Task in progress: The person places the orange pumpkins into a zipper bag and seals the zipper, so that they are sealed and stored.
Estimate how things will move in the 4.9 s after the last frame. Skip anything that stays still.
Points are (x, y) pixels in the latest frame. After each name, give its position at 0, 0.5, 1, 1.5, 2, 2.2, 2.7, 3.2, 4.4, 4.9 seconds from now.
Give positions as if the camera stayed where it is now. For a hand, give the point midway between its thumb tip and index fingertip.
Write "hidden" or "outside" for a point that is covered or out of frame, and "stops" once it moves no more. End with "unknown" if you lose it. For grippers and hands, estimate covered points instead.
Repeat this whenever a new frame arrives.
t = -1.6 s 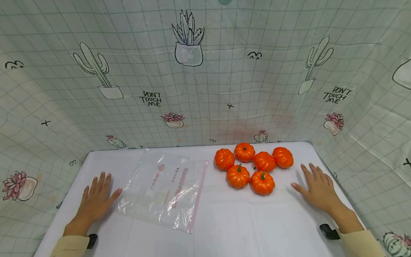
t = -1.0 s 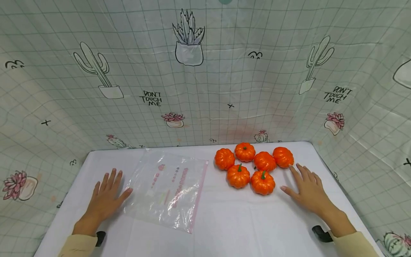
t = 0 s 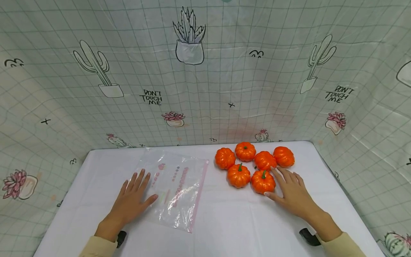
left hand: (156, 184) (170, 189) unknown

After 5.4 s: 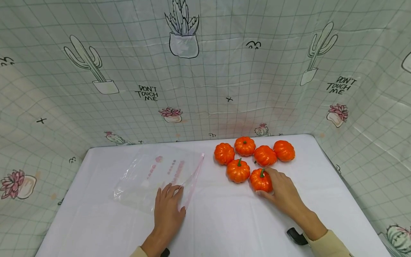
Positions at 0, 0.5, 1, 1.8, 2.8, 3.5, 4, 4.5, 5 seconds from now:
small orange pumpkin: (261, 180) (255, 184) (244, 191) (201, 196) (189, 193) (184, 194) (183, 193) (182, 192) (179, 190)
right hand: (262, 180) (257, 183) (244, 190) (202, 196) (189, 191) (185, 191) (185, 190) (186, 189) (204, 187)

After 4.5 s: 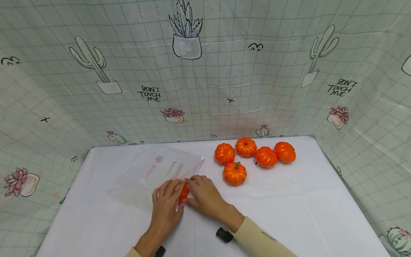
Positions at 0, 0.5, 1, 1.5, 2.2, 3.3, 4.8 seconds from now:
small orange pumpkin: (183, 192) (181, 190) (180, 190) (179, 190) (180, 190) (171, 185) (150, 184)
small orange pumpkin: (234, 173) (234, 173) (233, 174) (234, 174) (227, 180) (192, 187) (182, 189)
right hand: (187, 189) (205, 188) (230, 178) (237, 176) (229, 181) (195, 187) (186, 188)

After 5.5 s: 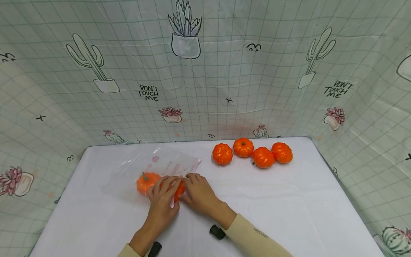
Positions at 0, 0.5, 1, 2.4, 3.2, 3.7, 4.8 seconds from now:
small orange pumpkin: (177, 188) (174, 188) (175, 188) (175, 188) (175, 188) (169, 186) (156, 183)
small orange pumpkin: (222, 154) (222, 154) (222, 154) (220, 155) (195, 185) (187, 188) (183, 190)
right hand: (183, 186) (189, 185) (215, 173) (221, 155) (197, 185) (188, 187) (187, 188)

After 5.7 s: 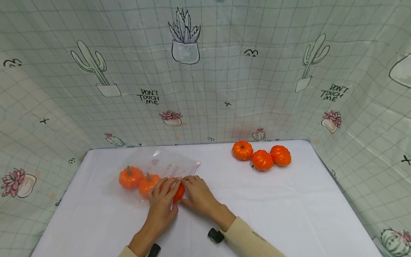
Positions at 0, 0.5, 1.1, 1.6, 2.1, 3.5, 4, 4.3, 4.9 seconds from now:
small orange pumpkin: (262, 160) (262, 160) (262, 160) (262, 160) (262, 160) (262, 160) (259, 160) (258, 163) (256, 168)
right hand: (181, 188) (180, 190) (180, 188) (180, 188) (201, 183) (264, 164) (263, 162) (262, 163) (260, 168)

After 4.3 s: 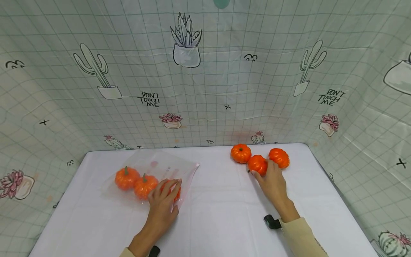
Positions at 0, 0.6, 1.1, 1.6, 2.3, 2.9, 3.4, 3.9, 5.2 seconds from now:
small orange pumpkin: (258, 165) (256, 171) (232, 175) (205, 178) (191, 177) (189, 175) (188, 174) (184, 173) (178, 169)
right hand: (261, 166) (259, 170) (235, 176) (208, 179) (193, 177) (192, 177) (196, 178) (195, 179) (221, 167)

